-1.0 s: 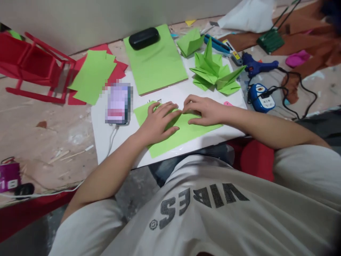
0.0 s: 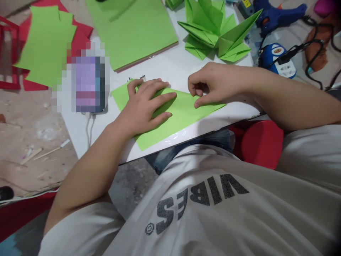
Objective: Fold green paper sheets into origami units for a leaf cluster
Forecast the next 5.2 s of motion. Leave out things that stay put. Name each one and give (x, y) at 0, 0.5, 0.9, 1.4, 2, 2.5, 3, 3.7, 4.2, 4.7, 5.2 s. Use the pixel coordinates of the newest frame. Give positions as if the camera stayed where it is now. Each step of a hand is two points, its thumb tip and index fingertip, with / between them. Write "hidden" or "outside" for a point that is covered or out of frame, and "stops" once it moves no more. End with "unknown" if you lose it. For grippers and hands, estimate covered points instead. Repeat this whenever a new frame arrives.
right hand: (195, 107)/(196, 97) (202, 110)/(209, 100) (205, 108)/(211, 101) (204, 111)/(212, 101) (209, 108)/(216, 102) (215, 104)/(218, 102) (222, 104)/(225, 104) (214, 91)/(214, 91) (185, 141)/(176, 135) (183, 141)/(175, 132) (183, 141)/(174, 132)

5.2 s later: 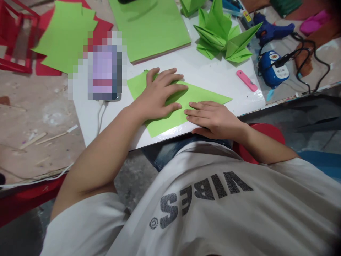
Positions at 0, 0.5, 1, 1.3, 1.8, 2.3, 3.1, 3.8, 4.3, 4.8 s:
left hand: (183, 106)/(189, 91) (181, 100)/(189, 89) (181, 101)/(187, 90) (180, 101)/(187, 89) (181, 102)/(178, 77) (180, 100)/(170, 70) (179, 102)/(192, 87) (188, 106)/(193, 90) (184, 109)/(199, 102) (194, 109)/(196, 94)
right hand: (191, 131)/(182, 122) (191, 130)/(182, 122) (190, 131)/(183, 122) (190, 131)/(183, 122) (190, 128)/(184, 121) (191, 127)/(184, 120) (182, 120)/(187, 89) (222, 122)/(225, 105) (208, 116)/(205, 95) (209, 112)/(204, 95)

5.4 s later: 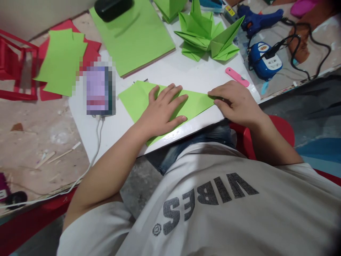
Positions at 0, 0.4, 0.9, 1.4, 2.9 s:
left hand: (188, 116)/(187, 97) (189, 117)/(188, 98) (187, 116)/(184, 108) (188, 115)/(184, 108) (187, 113)/(174, 86)
right hand: (214, 100)/(204, 96) (211, 102)/(203, 100) (211, 103)/(204, 100) (213, 101)/(204, 99) (192, 118)/(186, 103)

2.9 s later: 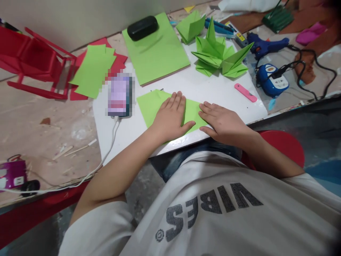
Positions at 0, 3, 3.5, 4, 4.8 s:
green paper sheet with a diagonal fold: (177, 115) (188, 115) (189, 116) (190, 116) (201, 116)
left hand: (195, 122)/(186, 96) (170, 135)/(181, 131) (188, 134)/(186, 132) (183, 134)/(182, 130) (182, 125)/(184, 122)

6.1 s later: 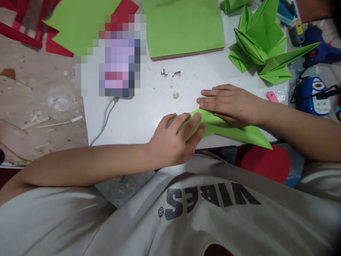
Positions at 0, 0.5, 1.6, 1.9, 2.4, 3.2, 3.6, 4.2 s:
left hand: (194, 138)/(202, 126) (180, 130)/(197, 120) (197, 142)/(197, 141) (195, 142)/(194, 142) (197, 141)/(195, 142) (199, 143)/(197, 144) stops
right hand: (215, 114)/(195, 109) (215, 114)/(198, 103) (222, 110)/(199, 107) (217, 114)/(196, 110) (211, 122)/(193, 118) (211, 119)/(192, 118) stops

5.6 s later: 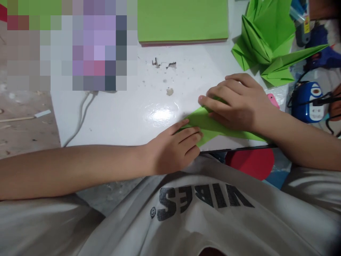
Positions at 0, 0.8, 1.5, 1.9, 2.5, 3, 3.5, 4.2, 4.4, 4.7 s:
green paper sheet with a diagonal fold: (218, 122) (222, 122) (227, 117) (225, 114) (224, 111) stops
left hand: (196, 146)/(192, 147) (193, 143)/(203, 140) (191, 143)/(203, 139) (192, 143)/(204, 140) (192, 145)/(208, 134) (192, 146)/(209, 132) (191, 147)/(211, 134) stops
right hand: (211, 108)/(196, 101) (208, 108)/(204, 95) (230, 103)/(233, 86) (225, 91)/(231, 79) (224, 82)/(224, 81) (225, 81)/(219, 83) (227, 81)/(218, 83) (228, 81)/(219, 83) stops

